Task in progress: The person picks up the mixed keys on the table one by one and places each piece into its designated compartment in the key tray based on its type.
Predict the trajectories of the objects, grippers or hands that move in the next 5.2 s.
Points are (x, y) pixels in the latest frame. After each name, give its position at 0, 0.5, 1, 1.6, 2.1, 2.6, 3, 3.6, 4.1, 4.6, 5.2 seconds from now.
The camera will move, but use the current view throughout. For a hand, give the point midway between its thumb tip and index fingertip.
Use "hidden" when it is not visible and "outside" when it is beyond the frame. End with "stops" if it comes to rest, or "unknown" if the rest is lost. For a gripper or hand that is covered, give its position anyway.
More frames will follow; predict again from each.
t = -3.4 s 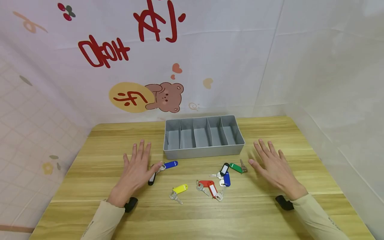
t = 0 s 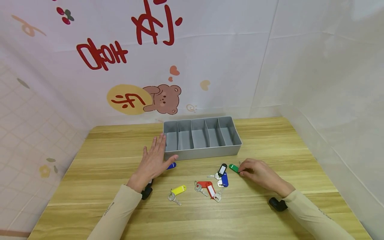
key with green tag: (236, 169) (240, 167) (243, 163) (246, 153) (242, 144) (237, 138) (234, 136) (229, 138) (227, 139) (228, 144) (228, 144)
right hand: (241, 174) (245, 170) (248, 163) (251, 149) (247, 139) (241, 132) (237, 131) (232, 133) (230, 135) (233, 132) (236, 142)

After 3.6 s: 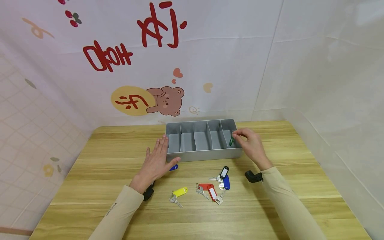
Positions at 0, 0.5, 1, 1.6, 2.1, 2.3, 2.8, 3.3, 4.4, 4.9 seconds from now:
right hand: (235, 135) (232, 137) (236, 134) (238, 145) (235, 156) (233, 161) (228, 174) (226, 184) (225, 189) (226, 189)

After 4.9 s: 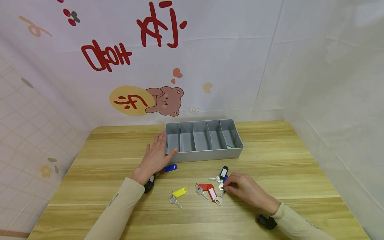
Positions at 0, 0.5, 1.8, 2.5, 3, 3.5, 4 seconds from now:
key with blue tag: (225, 181) (225, 181) (231, 183) (233, 171) (231, 162) (229, 156) (225, 150)
right hand: (226, 190) (227, 188) (232, 179) (236, 168) (235, 159) (233, 151) (229, 144)

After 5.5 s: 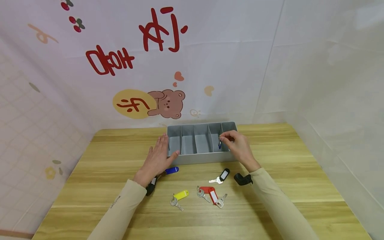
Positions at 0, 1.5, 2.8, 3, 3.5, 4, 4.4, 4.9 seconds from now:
right hand: (222, 139) (229, 135) (238, 142) stops

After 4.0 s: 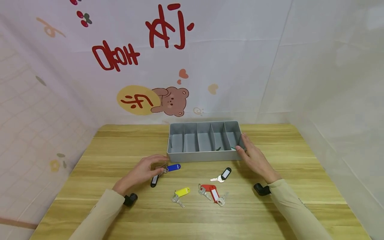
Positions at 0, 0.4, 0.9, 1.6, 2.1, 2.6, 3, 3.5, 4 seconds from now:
key with blue tag: (172, 168) (172, 168) (172, 169) (172, 168) (171, 169) (183, 166) (197, 160) (209, 151) (217, 145)
left hand: (167, 166) (168, 168) (168, 169) (167, 169) (172, 165) (186, 160) (199, 153) (212, 145) (222, 138)

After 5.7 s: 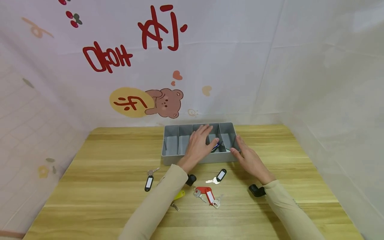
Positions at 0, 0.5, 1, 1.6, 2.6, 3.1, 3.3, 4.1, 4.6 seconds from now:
left hand: (216, 133) (205, 136) (184, 143) (156, 152) (148, 165) (151, 173) stops

